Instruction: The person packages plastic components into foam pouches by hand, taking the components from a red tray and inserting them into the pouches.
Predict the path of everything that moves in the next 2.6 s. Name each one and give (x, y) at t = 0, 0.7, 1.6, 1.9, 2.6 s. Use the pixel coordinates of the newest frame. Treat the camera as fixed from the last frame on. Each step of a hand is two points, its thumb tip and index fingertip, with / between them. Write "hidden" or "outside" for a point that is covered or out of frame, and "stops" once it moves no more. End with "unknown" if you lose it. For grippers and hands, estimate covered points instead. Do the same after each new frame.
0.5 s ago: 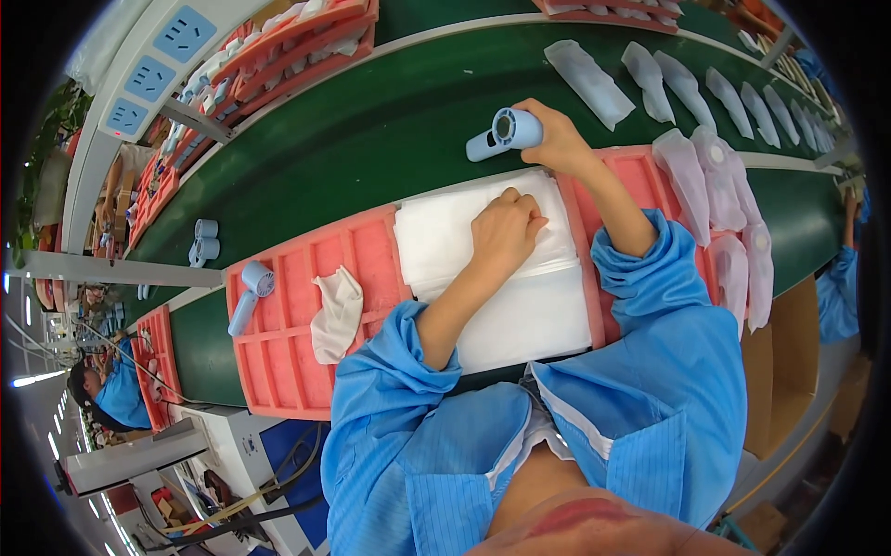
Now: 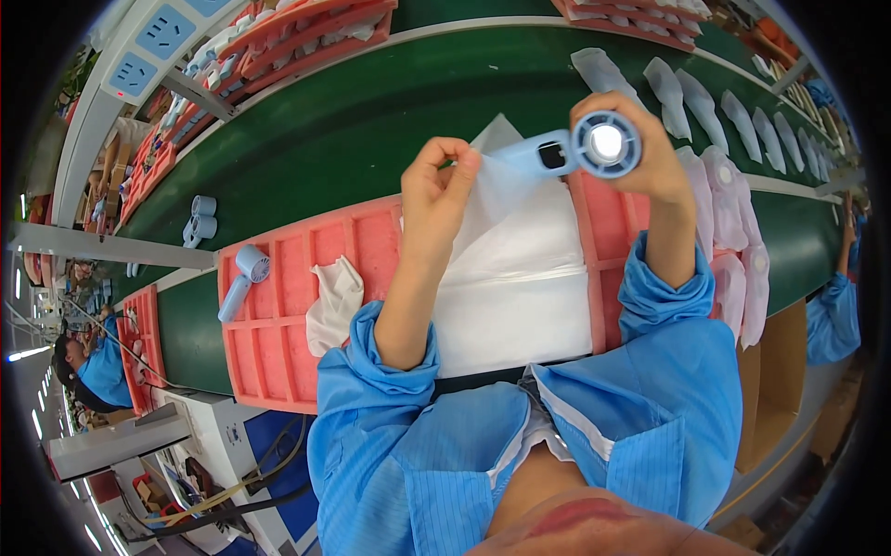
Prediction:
light blue plastic handheld fan housing: (574, 149) (518, 164) (473, 167) (492, 134) (548, 79)
white foam pouch: (490, 181) (488, 123) (472, 148) (502, 129) (548, 83)
left hand: (474, 153)/(473, 157) (485, 179)/(470, 144) (499, 206)/(480, 152) (489, 171)/(456, 143) (300, 456)/(250, 413)
right hand: (594, 174)/(581, 116) (529, 178)/(512, 122) (502, 194)/(501, 126) (519, 181)/(521, 137) (553, 127)/(564, 106)

